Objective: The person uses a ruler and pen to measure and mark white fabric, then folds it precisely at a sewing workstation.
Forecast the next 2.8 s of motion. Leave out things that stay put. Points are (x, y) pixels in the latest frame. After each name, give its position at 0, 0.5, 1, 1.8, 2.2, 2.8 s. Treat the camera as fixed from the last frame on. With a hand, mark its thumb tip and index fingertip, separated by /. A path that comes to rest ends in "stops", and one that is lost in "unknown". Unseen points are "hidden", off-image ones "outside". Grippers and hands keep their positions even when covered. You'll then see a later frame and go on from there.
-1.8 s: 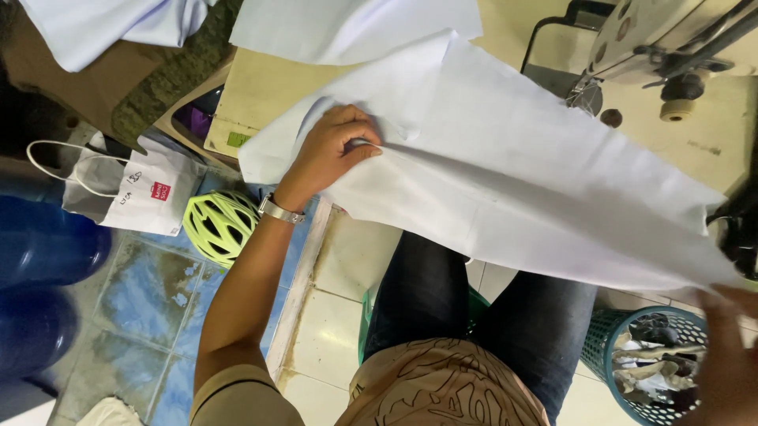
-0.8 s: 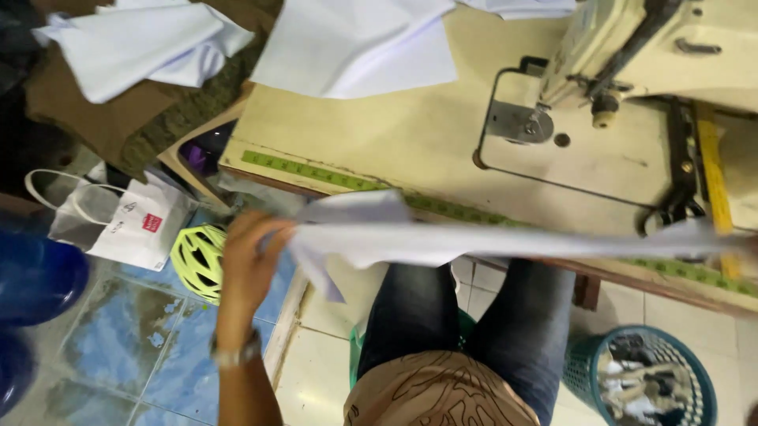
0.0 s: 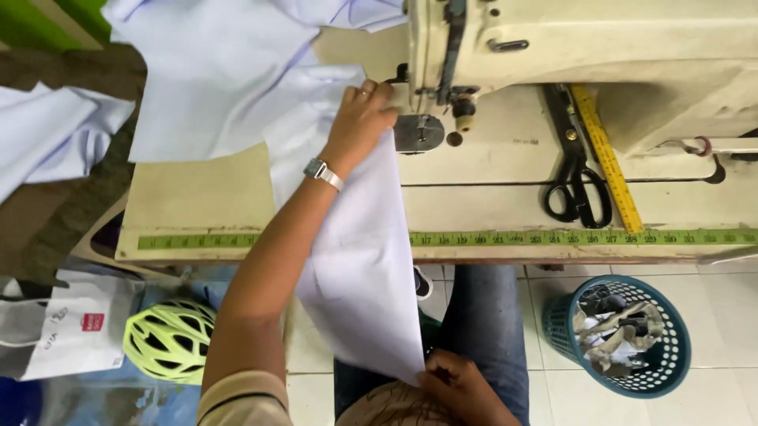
white folded fabric piece: (353, 231) (358, 226) (348, 177) (350, 169) (356, 164) (359, 158)
left hand: (383, 125)/(384, 124) (393, 138)/(401, 120) (407, 167)/(394, 108) (411, 160)/(399, 101) (421, 157)/(407, 101) (425, 161)/(405, 97)
right hand: (418, 376)/(428, 383) (425, 379)/(441, 384) (452, 155)/(457, 156) (436, 134)/(429, 135) (456, 132)/(451, 124) (411, 203)/(410, 179)

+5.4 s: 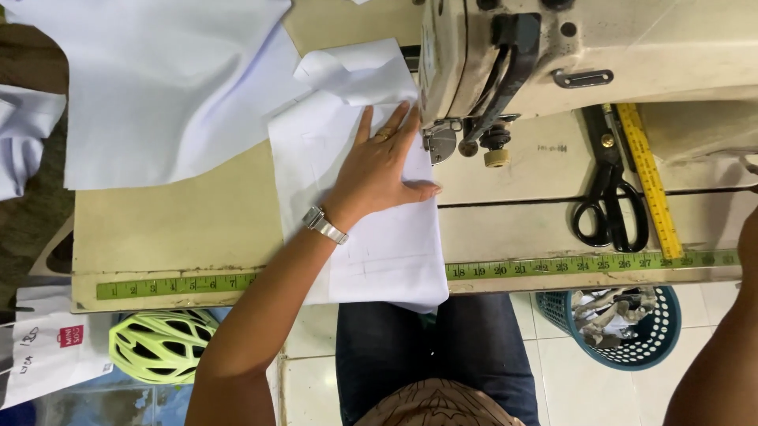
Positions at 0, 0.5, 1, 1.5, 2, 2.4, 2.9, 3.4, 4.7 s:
white folded fabric piece: (359, 189) (357, 190) (360, 196) (361, 192) (367, 221) (365, 234) (367, 228) (361, 212) (370, 190)
left hand: (442, 193)/(420, 113) (437, 198)/(420, 115) (437, 195)/(418, 110) (437, 190)/(420, 104) (432, 186)/(426, 133) (425, 264)/(446, 244) (415, 293)/(446, 264) (413, 288)/(442, 258) (414, 230)/(440, 204)

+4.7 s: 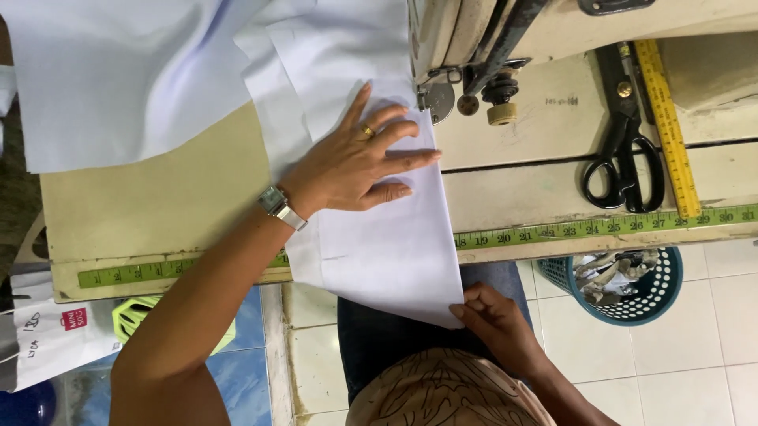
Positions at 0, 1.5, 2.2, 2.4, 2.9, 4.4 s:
left hand: (411, 189)/(439, 159) (396, 135)/(403, 122) (442, 212)/(457, 185) (437, 222)/(458, 184) (435, 229)/(459, 184) (437, 274)/(471, 250)
right hand: (457, 309)/(455, 311) (460, 290)/(457, 291) (463, 289)/(457, 290) (461, 291)/(458, 290) (462, 292)/(457, 290) (475, 291)/(468, 276)

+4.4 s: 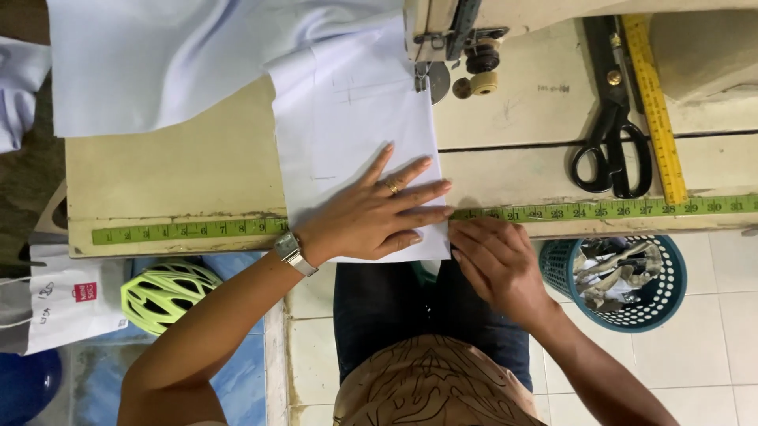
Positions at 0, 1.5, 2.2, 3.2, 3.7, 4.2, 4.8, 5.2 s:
white folded fabric piece: (355, 124) (350, 141) (355, 136) (346, 115) (343, 109) (342, 95) (340, 76) (339, 69)
left hand: (420, 237)/(453, 214) (316, 255)/(321, 256) (415, 195)/(431, 180) (405, 202)/(436, 175) (399, 186)/(431, 162) (397, 166)/(427, 141) (396, 135)/(423, 114) (396, 124)/(421, 105)
right hand: (454, 251)/(448, 235) (442, 245)/(443, 239) (452, 251)/(446, 241) (420, 261)/(421, 223) (415, 244)/(416, 209) (410, 224)/(410, 191) (411, 196)/(411, 162) (411, 181)/(412, 148)

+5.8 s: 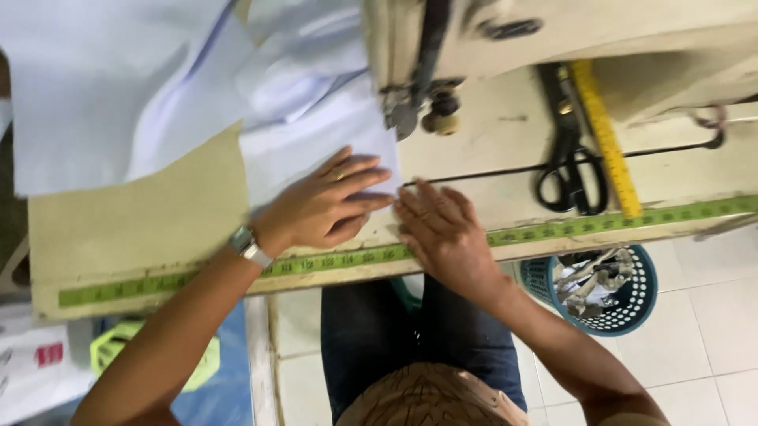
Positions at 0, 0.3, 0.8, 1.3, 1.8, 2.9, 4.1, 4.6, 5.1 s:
white folded fabric piece: (314, 112) (320, 113) (319, 117) (314, 133) (310, 123) (307, 107) (302, 72) (306, 68) (305, 65)
left hand: (369, 218)/(390, 201) (368, 216)/(395, 201) (368, 225)/(397, 203) (368, 226)/(394, 206) (366, 227)/(390, 207) (361, 188)/(385, 171) (351, 132)/(374, 121) stops
right hand: (395, 231)/(391, 205) (399, 232)/(396, 208) (481, 231)/(474, 218) (458, 231)/(443, 215) (421, 216)/(397, 207) (411, 175)/(393, 171) (514, 162)/(508, 150) unknown

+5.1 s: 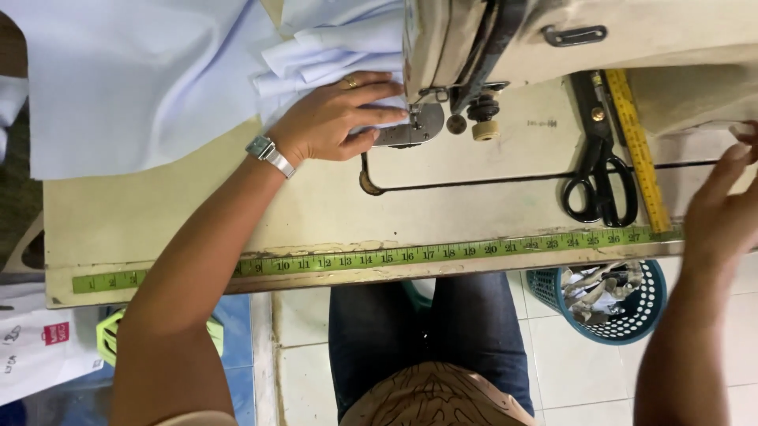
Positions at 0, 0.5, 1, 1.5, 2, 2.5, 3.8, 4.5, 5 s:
white folded fabric piece: (334, 62) (327, 49) (309, 63) (309, 93) (298, 99) (281, 109) (293, 104) (332, 182) (280, 204)
yellow ruler: (638, 150) (638, 150) (638, 150) (644, 146) (613, 148) (614, 157) stops
small metal thread snips: hidden hidden hidden hidden hidden (631, 135) (382, 185) (481, 180) hidden
left hand: (375, 131)/(403, 118) (394, 80)/(406, 69) (382, 29)/(383, 40) (278, 148)/(276, 150) (258, 173)/(263, 170) (249, 179)/(256, 173) (204, 181)/(214, 162) (364, 196)/(379, 171) (315, 183)/(328, 168)

